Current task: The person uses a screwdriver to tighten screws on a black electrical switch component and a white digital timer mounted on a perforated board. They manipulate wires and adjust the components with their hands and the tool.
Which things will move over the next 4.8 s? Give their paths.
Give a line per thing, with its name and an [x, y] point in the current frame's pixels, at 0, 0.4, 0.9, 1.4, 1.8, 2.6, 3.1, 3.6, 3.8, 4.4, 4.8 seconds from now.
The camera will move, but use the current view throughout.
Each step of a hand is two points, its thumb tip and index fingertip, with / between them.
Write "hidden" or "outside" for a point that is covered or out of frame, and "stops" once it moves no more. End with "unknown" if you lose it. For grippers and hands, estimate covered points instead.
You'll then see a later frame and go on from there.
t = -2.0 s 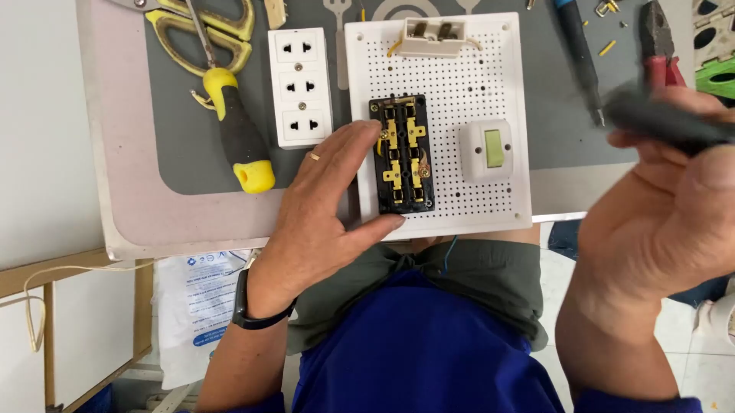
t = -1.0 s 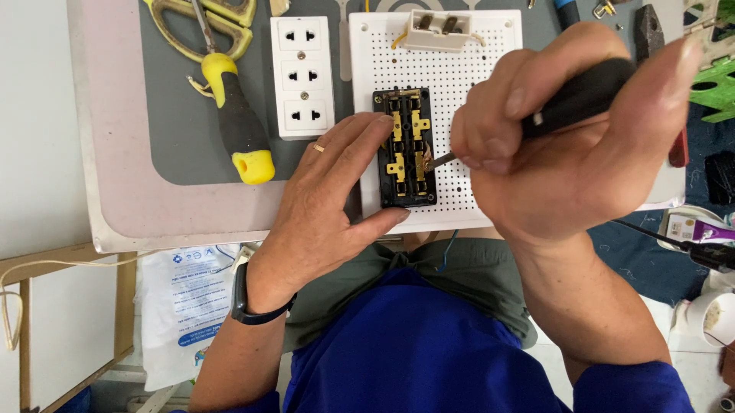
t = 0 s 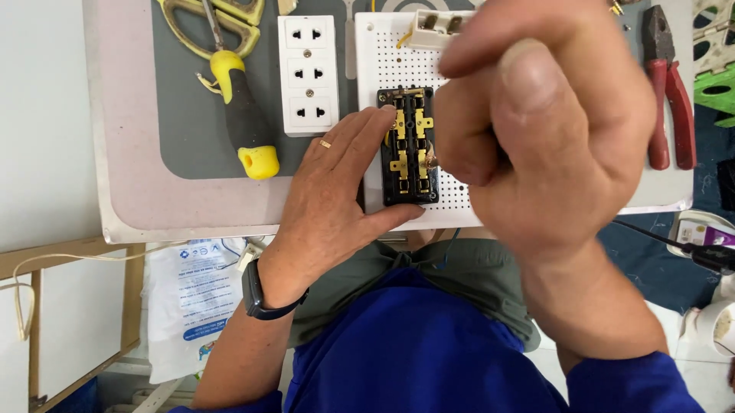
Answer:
black-handled screwdriver: [492, 144] [487, 149] [486, 150] [554, 166] [718, 168] [615, 163] [616, 158] [627, 144] [688, 183] [535, 157] hidden
left hand: [417, 212]/[391, 112] [416, 208]/[395, 117] [419, 206]/[401, 122] [444, 184]/[444, 167] [444, 168]/[443, 163] [404, 181]/[396, 201] [401, 163]/[393, 195] [435, 175]/[436, 167] [450, 189]/[434, 155] [441, 181]/[430, 159] [435, 182]/[432, 166]
right hand: [527, 59]/[463, 56] [463, 93]/[503, 66] [471, 126]/[465, 103] [501, 149]/[515, 83] [701, 163]/[711, 144] [588, 186]/[591, 181] [510, 193]/[518, 190] [627, 168]/[652, 163] [717, 207]/[726, 180] [573, 126]/[575, 117] [477, 157]/[470, 158]

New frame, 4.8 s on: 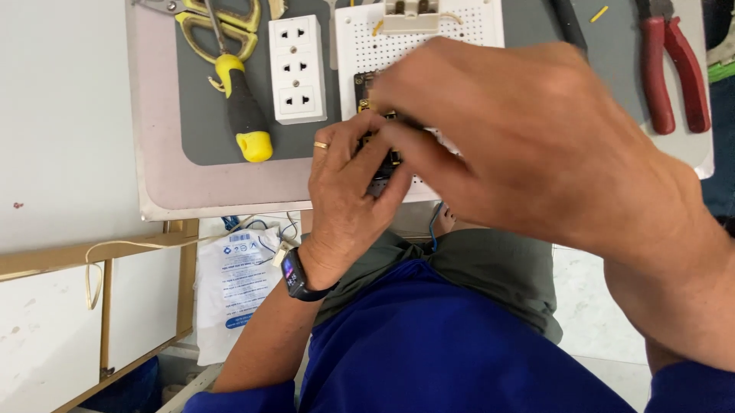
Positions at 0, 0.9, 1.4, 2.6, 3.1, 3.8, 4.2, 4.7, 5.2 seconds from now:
left hand: [403, 152]/[398, 137] [399, 151]/[392, 127] [401, 150]/[394, 123] [407, 127]/[404, 132] [400, 132]/[398, 135] [377, 125]/[383, 124] [379, 119]/[380, 126] [392, 102]/[390, 122] [397, 123]/[400, 93]
right hand: [398, 110]/[394, 112] [373, 91]/[383, 93] [374, 72]/[359, 69] [596, 136]/[603, 136] [436, 123]/[435, 130] [394, 127]/[412, 142] [412, 122]/[413, 112] [418, 115]/[408, 114] [419, 106]/[417, 115]

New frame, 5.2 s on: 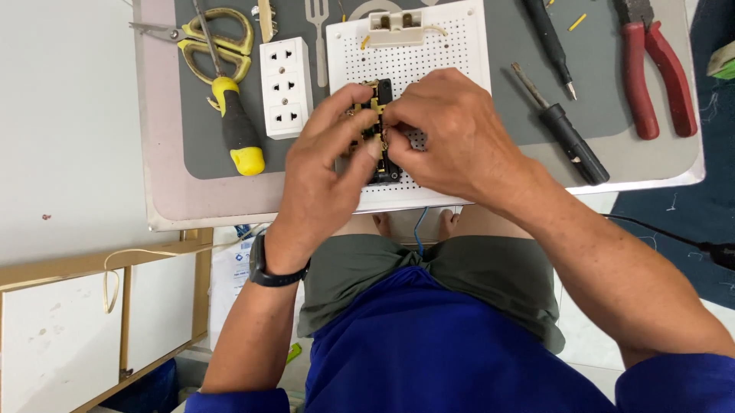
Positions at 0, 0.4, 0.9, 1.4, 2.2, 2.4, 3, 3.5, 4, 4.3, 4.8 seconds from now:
twisted copper wire: [384, 128] [380, 137] [381, 137] [383, 123] [370, 125] [367, 126] [387, 121] [399, 119] [403, 120] [397, 137] [400, 132]
left hand: [375, 140]/[378, 112] [378, 159]/[364, 103] [376, 163]/[366, 106] [376, 163]/[363, 102] [374, 164]/[345, 101] [370, 164]/[335, 98] [362, 140]/[365, 107] [388, 122]/[379, 140] [391, 122]/[379, 136] [380, 118]/[383, 129] [403, 88]/[371, 131]
right hand: [398, 123]/[395, 132] [385, 126]/[378, 136] [394, 129]/[383, 136] [385, 100]/[395, 114] [381, 105]/[349, 99] [384, 92]/[400, 116] [399, 130]/[401, 107] [398, 123]/[399, 133] [412, 120]/[399, 122] [413, 132]/[409, 137] [419, 118]/[419, 132]

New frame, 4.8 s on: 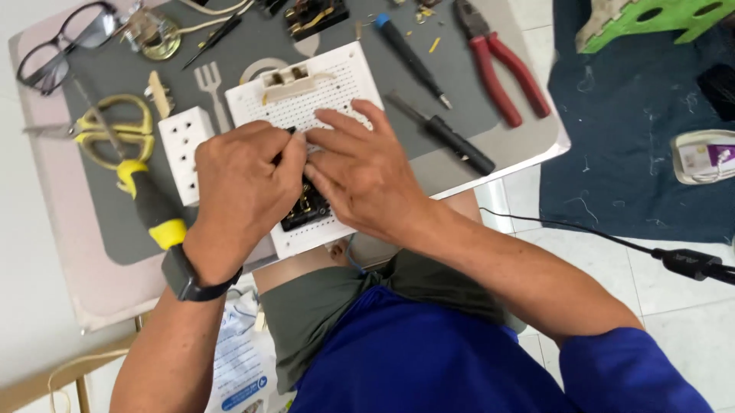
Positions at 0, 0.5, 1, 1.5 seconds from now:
slim black screwdriver with blue cap: [411, 60] [411, 60] outside [232, 102]
left hand: [291, 134]/[272, 179] [223, 153]/[231, 140] [240, 193]/[242, 172] [278, 204]/[255, 171]
right hand: [306, 159]/[314, 169] [474, 70]/[470, 72] [433, 6]/[440, 2] [240, 119]/[197, 43]

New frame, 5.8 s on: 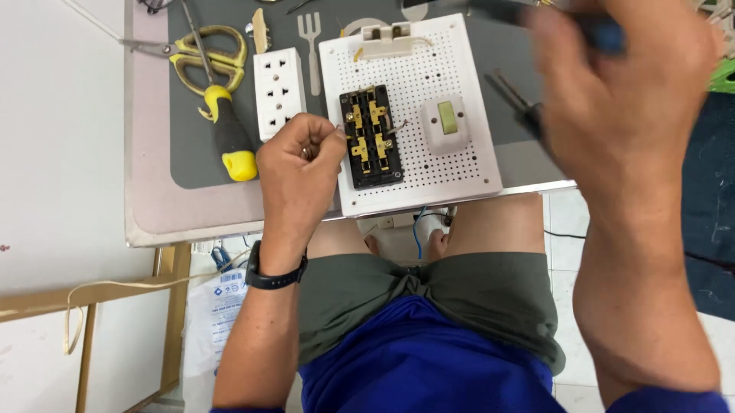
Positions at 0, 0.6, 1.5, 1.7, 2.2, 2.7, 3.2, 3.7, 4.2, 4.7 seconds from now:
slim black screwdriver with blue cap: hidden [516, 80] [540, 68] [540, 68] [520, 66] [556, 73] [408, 138] [333, 125] [283, 99] [327, 116]
left hand: [335, 136]/[336, 151] [343, 122]/[348, 152] [312, 127]/[306, 173] [317, 126]/[324, 154] [362, 164]/[343, 133] [386, 179]/[347, 114] [382, 188]/[348, 121] [384, 187]/[349, 116] [388, 193]/[358, 121] [390, 192]/[357, 118]

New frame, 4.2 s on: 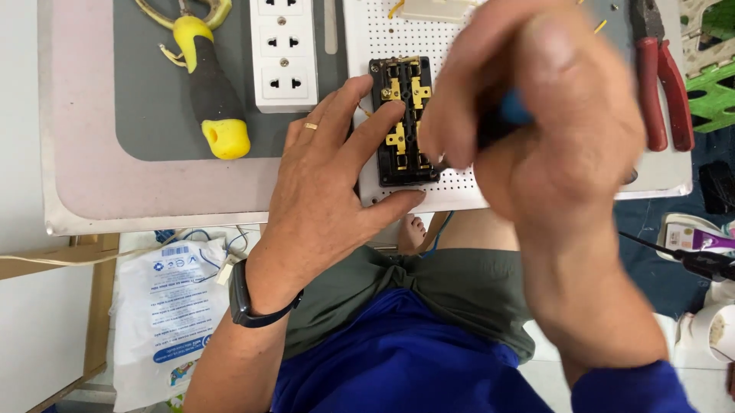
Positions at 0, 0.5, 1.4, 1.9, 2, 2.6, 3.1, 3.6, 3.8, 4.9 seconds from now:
slim black screwdriver with blue cap: [500, 118] [501, 140] [488, 128] hidden [604, 192] [599, 173] [596, 160] [544, 158] [555, 122] [532, 137]
left hand: [417, 198]/[398, 107] [422, 198]/[399, 104] [422, 199]/[400, 107] [415, 191]/[401, 108] [413, 191]/[402, 106] [410, 191]/[401, 126] [415, 188]/[398, 106] [420, 183]/[398, 102] [427, 184]/[403, 102] [420, 183]/[400, 101]
right hand: [511, 74]/[445, 97] [671, 30]/[594, 27] [530, 64]/[496, 124] [521, 120]/[464, 184] [485, 150]/[458, 209] [512, 99]/[455, 105] [602, 19]/[534, 62] [459, 116]/[438, 131] [435, 98]/[436, 120] unknown

